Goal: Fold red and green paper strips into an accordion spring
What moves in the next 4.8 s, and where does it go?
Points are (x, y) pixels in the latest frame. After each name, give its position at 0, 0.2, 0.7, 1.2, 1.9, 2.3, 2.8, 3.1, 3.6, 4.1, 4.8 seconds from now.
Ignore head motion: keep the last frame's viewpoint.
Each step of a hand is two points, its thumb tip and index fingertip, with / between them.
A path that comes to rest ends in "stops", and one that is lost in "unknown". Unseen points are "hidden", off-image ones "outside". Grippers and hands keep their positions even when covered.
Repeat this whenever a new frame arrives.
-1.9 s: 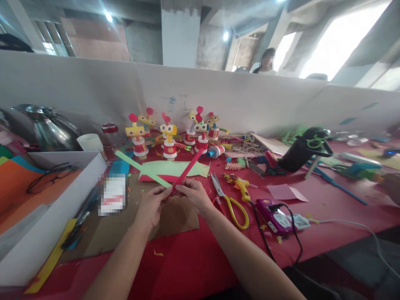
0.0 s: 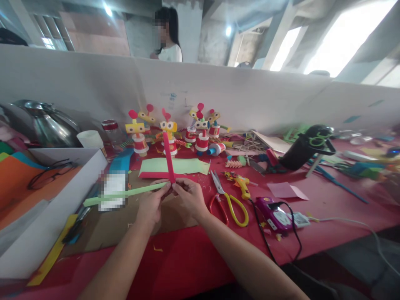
left hand: (172, 185)/(167, 179) (174, 185)/(169, 181) (172, 186)/(168, 179) (175, 185)/(170, 182) (172, 186)/(167, 181) (168, 183)/(165, 182) (173, 185)/(171, 186) (173, 183)/(171, 188) (171, 182)/(169, 185) (172, 182)/(168, 185) (174, 187)/(169, 182)

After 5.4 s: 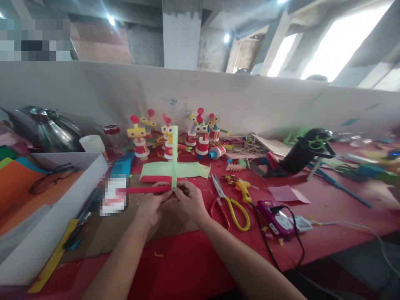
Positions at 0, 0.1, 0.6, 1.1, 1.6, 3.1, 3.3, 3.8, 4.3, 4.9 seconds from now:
left hand: (175, 192)/(169, 184) (175, 190)/(169, 185) (173, 188)/(171, 186) (172, 187)/(169, 184) (171, 185)/(166, 187) (177, 193)/(174, 195) (175, 191)/(171, 195) (172, 189)/(168, 187) (172, 187)/(171, 186) (174, 191)/(173, 188)
right hand: (175, 188)/(173, 188) (176, 186)/(174, 187) (174, 190)/(173, 187) (172, 192)/(170, 188) (173, 188)/(171, 191) (192, 172)/(190, 179) (195, 170)/(191, 172) (171, 191)/(171, 190) (174, 187)/(172, 189) (175, 186)/(173, 187)

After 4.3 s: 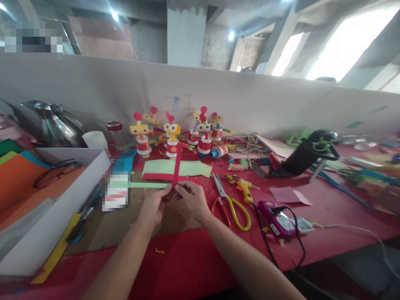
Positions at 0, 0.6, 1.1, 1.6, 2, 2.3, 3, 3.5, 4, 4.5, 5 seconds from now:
right hand: (176, 185)/(174, 187) (177, 184)/(175, 184) (175, 187)/(173, 187) (174, 188)/(172, 189) (176, 185)/(175, 190) (175, 185)/(174, 189) (179, 181)/(176, 188) (182, 178)/(182, 189) (176, 188)/(175, 187) (178, 184)/(178, 186) (180, 182)/(177, 185)

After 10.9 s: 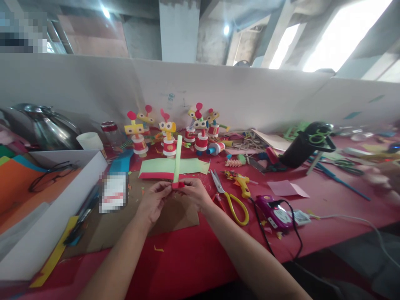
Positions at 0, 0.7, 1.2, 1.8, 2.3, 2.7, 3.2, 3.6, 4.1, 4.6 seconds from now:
left hand: (174, 187)/(170, 184) (171, 183)/(166, 180) (171, 185)/(167, 181) (172, 184)/(168, 181) (173, 184)/(176, 184) (173, 186)/(173, 193) (174, 186)/(173, 192) (172, 184)/(171, 184) (169, 182)/(166, 182) (171, 184)/(166, 178)

